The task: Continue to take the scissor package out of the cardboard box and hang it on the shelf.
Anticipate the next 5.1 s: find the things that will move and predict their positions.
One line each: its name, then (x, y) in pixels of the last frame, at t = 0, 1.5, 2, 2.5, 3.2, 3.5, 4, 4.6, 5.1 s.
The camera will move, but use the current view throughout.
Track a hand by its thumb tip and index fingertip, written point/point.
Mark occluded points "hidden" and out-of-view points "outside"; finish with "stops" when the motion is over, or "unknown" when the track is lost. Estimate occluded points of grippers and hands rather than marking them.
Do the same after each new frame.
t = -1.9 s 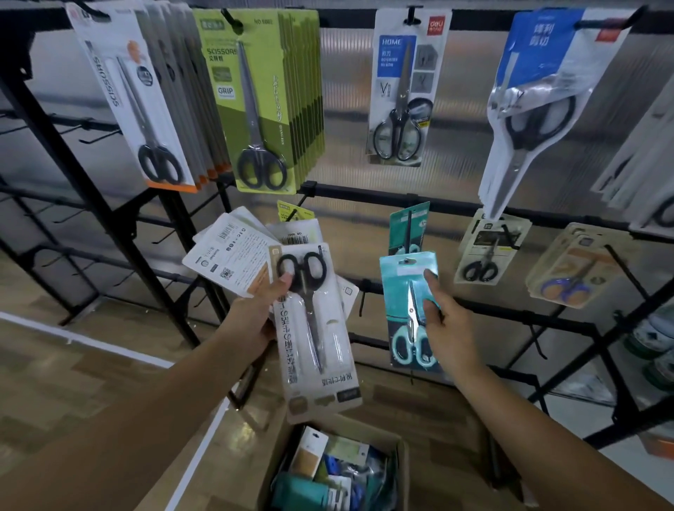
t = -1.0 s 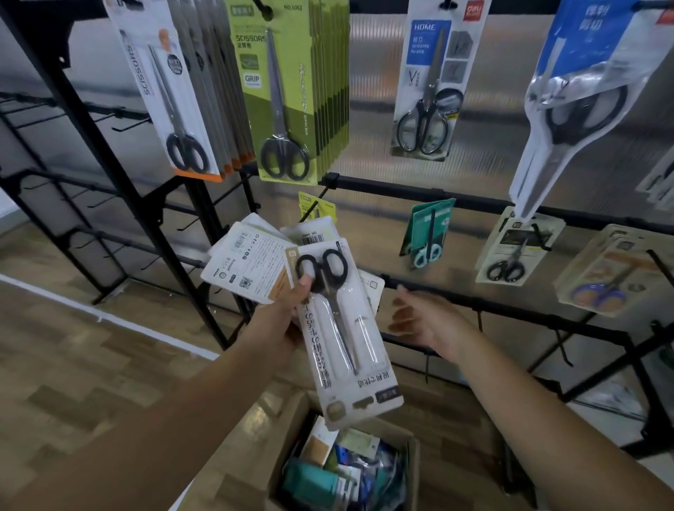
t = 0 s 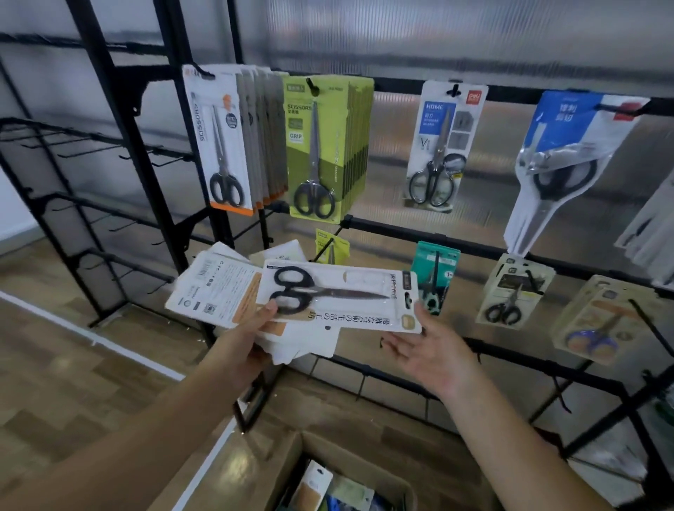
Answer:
white scissors package: (339, 297) (302, 206) (425, 260) outside outside outside outside outside hidden
green scissors package: (282, 253) (166, 168) (273, 191) (588, 185) outside outside outside (641, 258) (402, 246)
white scissors package with orange back label: (232, 300) (158, 212) (266, 221) (471, 213) (609, 224) (592, 221) (559, 247) (442, 262) (292, 279)
left hand: (280, 305)/(293, 299) (183, 231)/(188, 219) (284, 254)/(290, 231) (478, 246)/(493, 222) (632, 262)/(622, 224) (619, 255)/(610, 221) (575, 272)/(581, 245) (480, 288)/(479, 255) (308, 289)/(308, 259)
right hand: (403, 306)/(392, 308) (369, 183)/(375, 166) (517, 239)/(524, 227) outside outside outside outside (528, 285)/(519, 253) (380, 287)/(381, 236)

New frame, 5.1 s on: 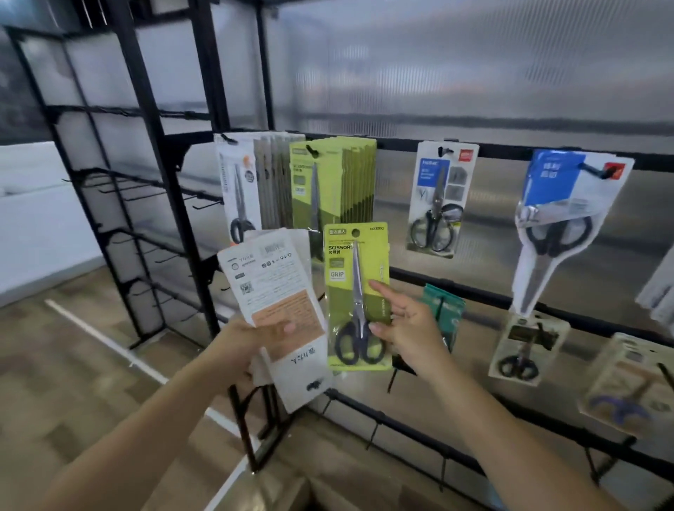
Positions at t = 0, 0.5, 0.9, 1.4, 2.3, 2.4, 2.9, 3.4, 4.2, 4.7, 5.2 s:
green scissors package: (357, 296) (333, 359) (283, 335) (296, 304) (223, 276) (223, 276) (223, 276) (223, 276) hidden hidden hidden
green scissors package: hidden hidden hidden hidden (290, 342) (282, 344) (285, 341) (326, 351) (345, 305) (346, 297) (346, 297)
white scissors package with orange back label: (280, 318) (271, 358) (257, 343) (245, 331) (256, 349) (247, 355) (234, 345) (248, 336) (248, 326) (265, 335) (367, 368)
left hand: (294, 329)/(298, 301) (274, 368)/(284, 348) (259, 350)/(269, 334) (245, 338)/(257, 324) (234, 332)/(248, 314) (234, 331)/(247, 313) (239, 343)/(258, 337) (236, 344)/(252, 333) (235, 337)/(247, 326) (251, 343)/(265, 332) (332, 355)/(332, 358)
right hand: (367, 331)/(366, 282) (368, 403)/(370, 352) (319, 377)/(327, 338) (322, 327)/(343, 303) (287, 296)/(268, 321) (247, 322)/(249, 325) (256, 356)/(269, 345) (297, 369)/(321, 339) (317, 305)/(327, 305) (261, 346)/(276, 316) (372, 383)/(379, 348)

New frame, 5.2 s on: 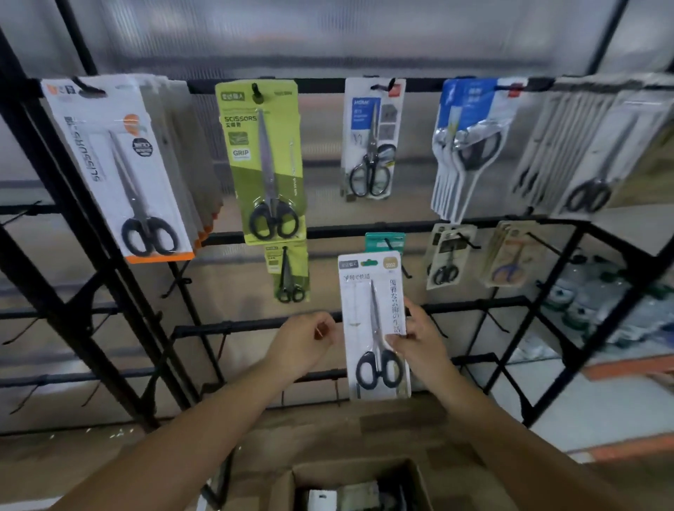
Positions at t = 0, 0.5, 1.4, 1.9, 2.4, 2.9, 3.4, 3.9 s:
white scissors package with orange back label: (375, 326) (529, 278) outside (615, 154) stops
bunch of assorted scissors packages: (322, 500) (322, 500) (322, 500) (322, 500) (322, 500) (322, 500) outside outside
left hand: (334, 331)/(336, 334) (454, 283)/(456, 280) (585, 205)/(579, 203) (545, 225)/(542, 219) (405, 400)/(404, 394) outside outside outside
right hand: (383, 337)/(383, 301) (537, 298)/(544, 253) outside (632, 198)/(629, 169) (479, 393)/(468, 382) outside outside outside

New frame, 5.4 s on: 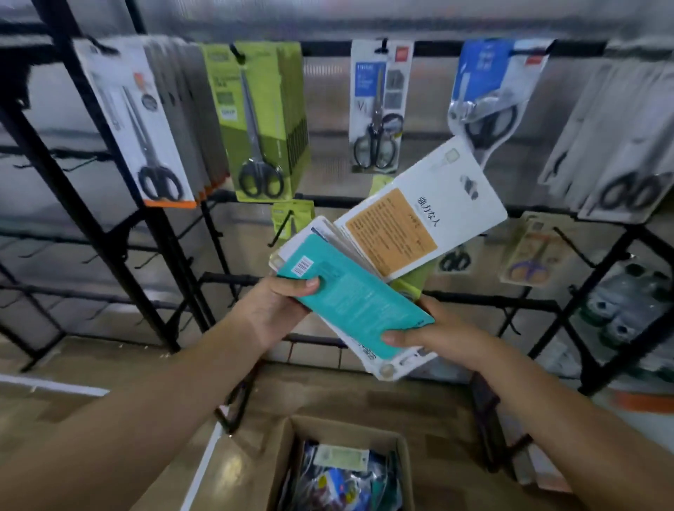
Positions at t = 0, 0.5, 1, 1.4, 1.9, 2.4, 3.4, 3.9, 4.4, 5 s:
bunch of assorted scissors packages: (358, 290) (351, 191) (334, 112) (363, 162) (384, 195) (412, 178) (421, 205) (408, 200) (390, 221) (269, 304)
green scissors package: hidden hidden hidden (478, 83) (466, 106) (528, 127) (547, 110) (490, 124) (457, 176) (337, 304)
white scissors package: hidden hidden hidden hidden (532, 138) (569, 178) (578, 123) (548, 96) (493, 150) (366, 253)
green scissors package: hidden hidden hidden (345, 139) (378, 174) (427, 152) (413, 165) (395, 171) (375, 189) (258, 280)
left hand: (329, 289)/(342, 258) (349, 196)/(348, 161) (343, 173)/(324, 124) (349, 195)/(355, 134) (335, 204)/(405, 209) (336, 218)/(382, 107) (410, 181)/(403, 150) (410, 223)/(393, 163) (391, 224)/(374, 180) (290, 310)/(270, 269)
right hand: (377, 341)/(373, 311) (384, 254)/(372, 222) (561, 124)/(465, 151) (635, 14)/(420, 115) (431, 179)/(379, 172) (454, 196)/(421, 187) (463, 193)/(431, 174) (478, 168)/(545, 122) (454, 230)/(449, 192) (332, 336)/(336, 264)

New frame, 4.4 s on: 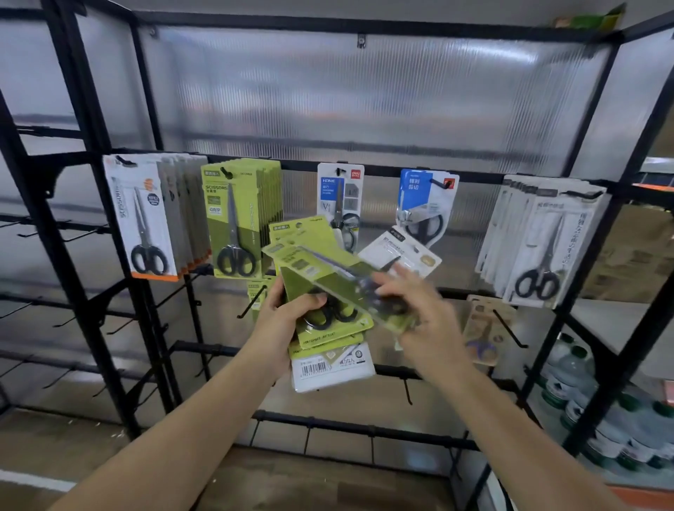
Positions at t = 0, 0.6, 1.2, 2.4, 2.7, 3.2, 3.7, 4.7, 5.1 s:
bunch of assorted scissors packages: (321, 306) (226, 371) (127, 378) (106, 375) (110, 365) (68, 310) (152, 248) (434, 275) (452, 294)
green scissors package: (342, 282) (288, 364) (255, 369) (268, 304) stops
white scissors package: (400, 256) (313, 330) (171, 367) (164, 356) (165, 338) (127, 275) (242, 237) (568, 265) (604, 277)
green scissors package: (316, 279) (219, 350) (134, 361) (111, 358) (114, 348) (64, 292) (149, 235) (428, 258) (443, 276)
left hand: (328, 306)/(315, 272) (244, 378)/(231, 340) (133, 390)/(133, 353) (101, 379)/(121, 347) (101, 370)/(123, 340) (62, 326)/(66, 286) (154, 272)/(150, 230) (442, 286)/(430, 253) (457, 297)/(445, 270)
right hand: (377, 313)/(368, 285) (279, 405)/(291, 338) (236, 402)/(260, 352) (177, 376)/(177, 366) (180, 352)/(181, 339) (132, 298)/(153, 275) (237, 262)/(245, 250) (558, 276)/(602, 253) (590, 282)/(639, 264)

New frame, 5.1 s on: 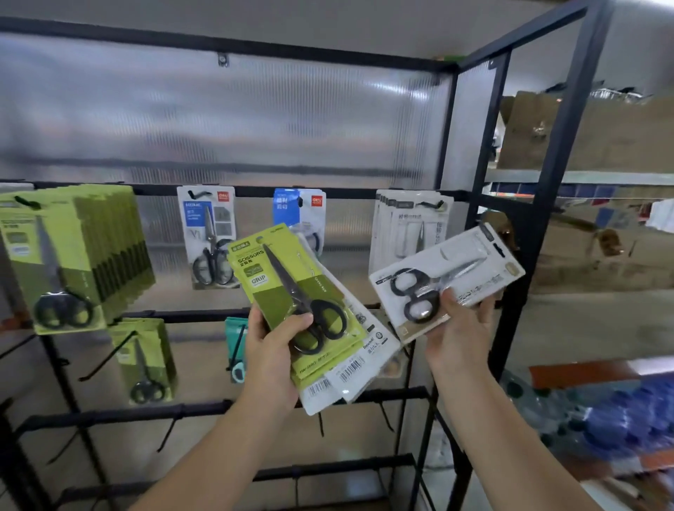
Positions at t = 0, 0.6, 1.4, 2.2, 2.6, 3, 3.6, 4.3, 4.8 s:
bunch of assorted scissors packages: (305, 319) (299, 316) (314, 303) (196, 437) outside outside outside outside outside
white scissors package: (447, 282) (443, 269) (434, 266) (405, 260) hidden hidden hidden hidden hidden
green scissors package: (295, 300) (299, 298) (311, 284) (195, 385) (43, 424) outside outside outside outside
green scissors package: hidden hidden hidden (166, 454) outside outside outside outside (26, 441)
left hand: (314, 321)/(294, 294) (305, 325)/(293, 292) (320, 316)/(307, 276) (200, 407)/(181, 373) outside outside outside outside outside
right hand: (438, 288)/(477, 266) (455, 273)/(466, 234) (447, 272)/(456, 238) (240, 407)/(239, 381) (128, 442)/(142, 394) (98, 470)/(123, 419) (71, 467)/(107, 420) outside (27, 480)/(65, 426)

